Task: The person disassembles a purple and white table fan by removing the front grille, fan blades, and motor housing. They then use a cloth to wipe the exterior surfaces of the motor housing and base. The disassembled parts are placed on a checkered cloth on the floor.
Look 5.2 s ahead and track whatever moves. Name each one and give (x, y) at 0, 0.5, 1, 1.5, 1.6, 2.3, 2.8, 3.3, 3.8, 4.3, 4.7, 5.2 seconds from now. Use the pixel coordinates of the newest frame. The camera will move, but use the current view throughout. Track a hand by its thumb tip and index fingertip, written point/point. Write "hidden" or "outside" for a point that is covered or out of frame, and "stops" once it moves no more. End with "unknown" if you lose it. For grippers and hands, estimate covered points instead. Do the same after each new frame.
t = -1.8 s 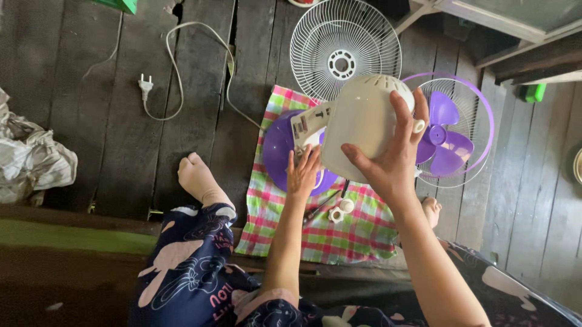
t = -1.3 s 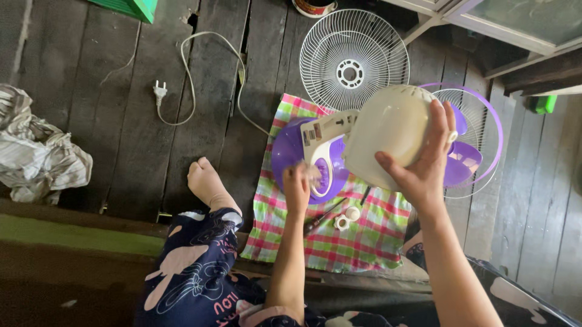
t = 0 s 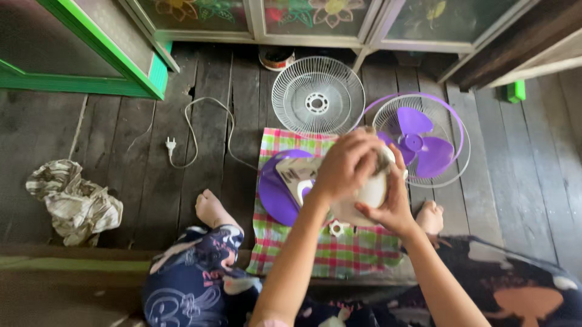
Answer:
purple and white table fan body: (364, 189) (360, 215) (356, 206) (358, 212) (359, 205) (347, 193) (347, 184) (349, 186) (348, 185) (353, 184) (385, 183) (376, 175)
small grayish wiping cloth: (380, 156) (381, 154) (344, 161) (374, 167) (346, 173) (306, 167) (312, 170) (328, 176) (323, 164) (324, 166) (327, 168) (266, 171)
left hand: (370, 151)/(378, 140) (389, 172)/(403, 160) (346, 168)/(350, 155) (358, 165)/(373, 161) (341, 176)/(353, 163) (298, 165)/(307, 156) (305, 169)/(313, 159) (318, 178)/(332, 159) (314, 160)/(325, 152) (319, 169)/(324, 163) (322, 170)/(320, 167) (272, 173)/(264, 165)
right hand: (357, 206)/(382, 154) (359, 231)/(377, 189) (355, 231)/(381, 186) (361, 235)/(396, 187) (364, 234)/(400, 186) (366, 224)/(396, 171) (369, 215)/(400, 161) (367, 211)/(400, 157) (368, 208)/(401, 153) (380, 211)/(407, 151) (404, 188)/(447, 161) (390, 182)/(430, 153)

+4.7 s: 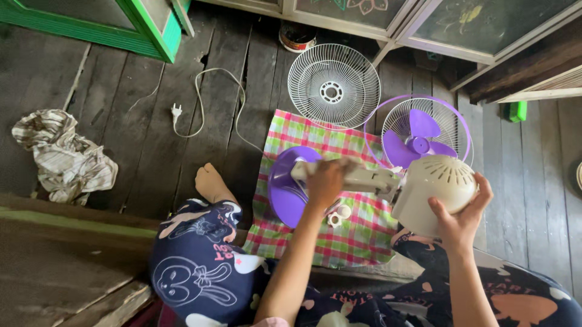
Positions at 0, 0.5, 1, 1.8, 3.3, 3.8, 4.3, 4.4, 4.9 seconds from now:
purple and white table fan body: (409, 191) (402, 181) (400, 173) (378, 155) (387, 143) (389, 145) (394, 144) (397, 144) (402, 146)
small grayish wiping cloth: (346, 167) (278, 161) (292, 181) (298, 185) (298, 175) (294, 143) (297, 185) (295, 167) (298, 191)
left hand: (341, 169)/(339, 166) (285, 164)/(277, 155) (298, 194)/(289, 181) (303, 203)/(295, 185) (310, 189)/(298, 174) (298, 148)/(287, 131) (312, 198)/(302, 183) (306, 181)/(299, 166) (311, 206)/(297, 193)
right hand: (430, 198)/(478, 178) (416, 190)/(462, 168) (414, 179)/(461, 161) (390, 161)/(440, 135) (401, 151)/(447, 129) (402, 153)/(452, 132) (408, 149)/(455, 129) (413, 150)/(461, 132) (418, 149)/(467, 132)

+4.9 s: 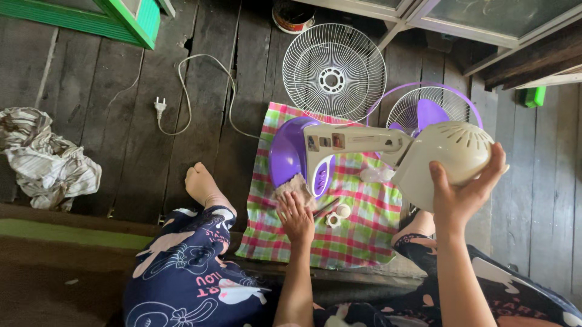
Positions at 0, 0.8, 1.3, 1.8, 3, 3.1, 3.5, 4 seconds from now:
purple and white table fan body: (414, 159) (410, 167) (403, 176) (405, 184) (393, 180) (393, 182) (387, 180) (381, 179)
small grayish wiping cloth: (293, 190) (382, 138) (353, 148) (347, 151) (358, 170) (357, 172) (363, 181) (357, 184)
left hand: (307, 207)/(291, 192) (387, 152)/(401, 139) (340, 140)/(343, 135) (337, 153)/(340, 146) (347, 155)/(365, 145) (350, 160)/(362, 154) (362, 181)/(359, 169) (357, 177)/(354, 168)
right hand: (433, 164)/(496, 149) (419, 176)/(485, 154) (409, 184)/(478, 158) (412, 189)/(484, 164) (396, 191)/(467, 166) (395, 191)/(468, 167) (392, 188)/(464, 164) (384, 191)/(453, 163)

